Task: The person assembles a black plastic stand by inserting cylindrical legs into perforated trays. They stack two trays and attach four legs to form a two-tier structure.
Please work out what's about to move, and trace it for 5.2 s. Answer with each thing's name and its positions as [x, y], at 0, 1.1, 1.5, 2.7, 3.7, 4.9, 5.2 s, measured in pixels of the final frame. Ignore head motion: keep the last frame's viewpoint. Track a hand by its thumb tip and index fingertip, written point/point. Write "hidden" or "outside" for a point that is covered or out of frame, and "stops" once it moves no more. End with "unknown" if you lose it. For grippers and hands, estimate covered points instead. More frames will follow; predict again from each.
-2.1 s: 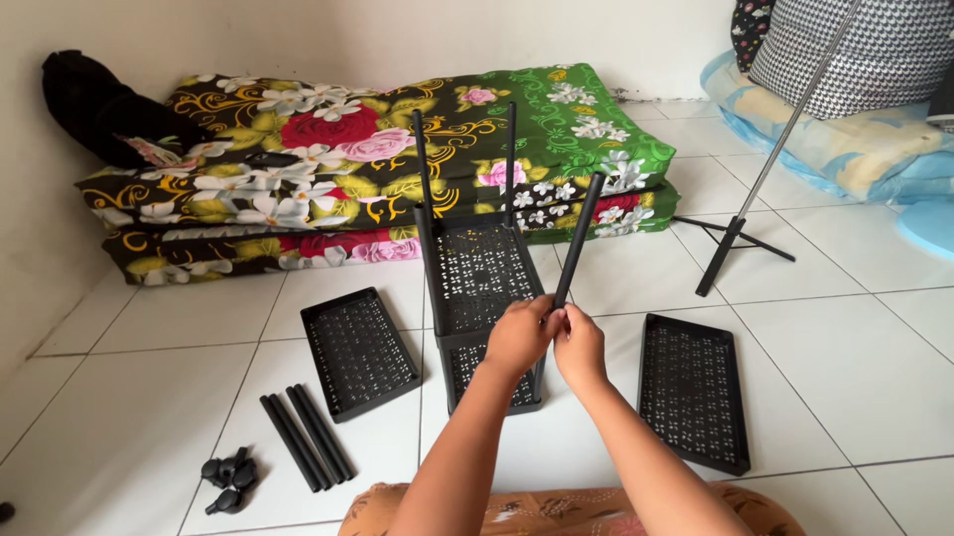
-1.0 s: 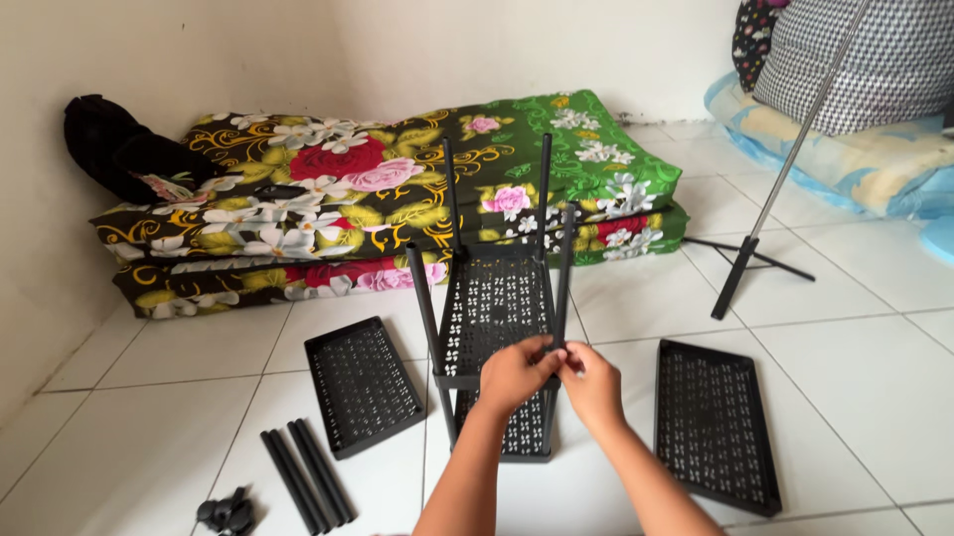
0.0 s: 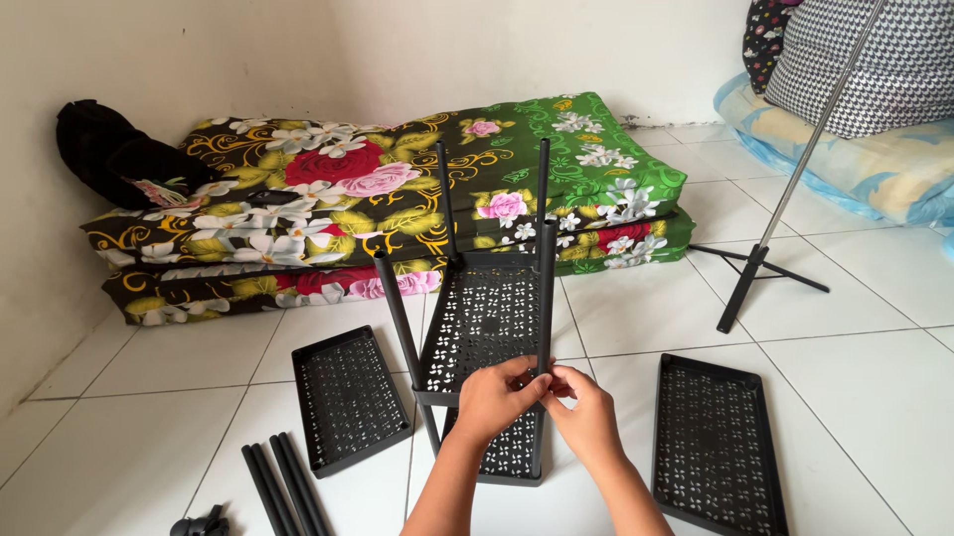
left hand: [547, 382]/[543, 362] [547, 391]/[530, 387] [565, 378]/[540, 343] [556, 300]/[556, 312] stops

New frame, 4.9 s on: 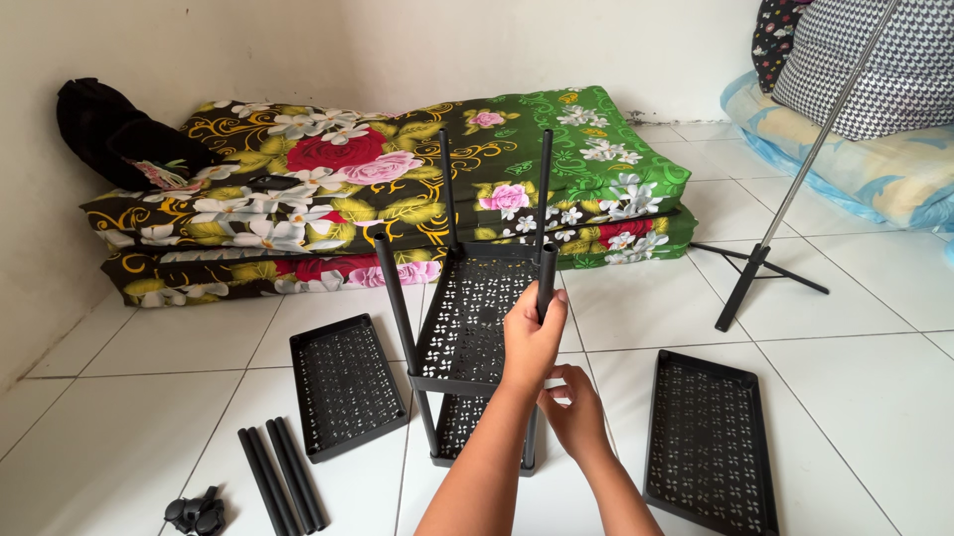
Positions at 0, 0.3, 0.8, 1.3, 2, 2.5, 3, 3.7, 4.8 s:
black two-tier plastic stand: [479, 320] [479, 320] [478, 319] [479, 320] [479, 320] [481, 321] [480, 321] [478, 324] [512, 340]
black cylindrical leg: [543, 304] [543, 304] [543, 303] [543, 302] [544, 303] [545, 302] [545, 302] [544, 307] [602, 329]
left hand: [562, 296]/[558, 313] [563, 294]/[558, 312] [562, 294]/[557, 312] [563, 293]/[557, 312] [564, 297]/[560, 309] [564, 293]/[558, 309] [563, 292]/[559, 308] [563, 301]/[557, 312] [462, 318]/[465, 339]
right hand: [533, 389]/[544, 376] [533, 389]/[544, 376] [534, 389]/[544, 375] [534, 389]/[545, 374] [534, 389]/[545, 377] [536, 389]/[547, 376] [537, 390]/[546, 377] [537, 392]/[546, 373] [577, 345]/[573, 361]

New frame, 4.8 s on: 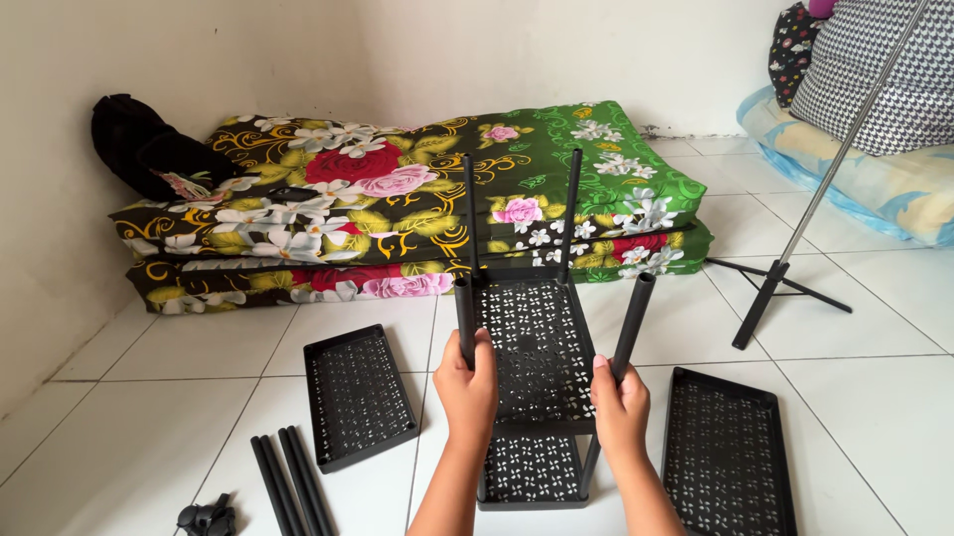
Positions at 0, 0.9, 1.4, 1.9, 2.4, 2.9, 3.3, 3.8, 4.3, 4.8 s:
black perforated tray: [359, 396] [359, 396] [359, 396] [359, 396] [359, 396] [359, 396] [359, 396] [359, 396] [354, 383] [305, 290]
left hand: [484, 333]/[487, 354] [487, 336]/[493, 348] [486, 334]/[490, 350] [487, 334]/[491, 346] [493, 370]/[471, 345] [361, 443]/[351, 423] [339, 492]/[346, 478] [359, 469]/[356, 436] [341, 441]/[348, 431] [293, 391]/[292, 375]
right hand: [599, 361]/[594, 377] [601, 365]/[601, 386] [600, 365]/[600, 386] [603, 365]/[597, 378] [564, 406]/[603, 385] [377, 471]/[352, 419] [369, 501]/[343, 449] [377, 485]/[359, 437] [380, 490]/[374, 433] [372, 364]/[413, 316]

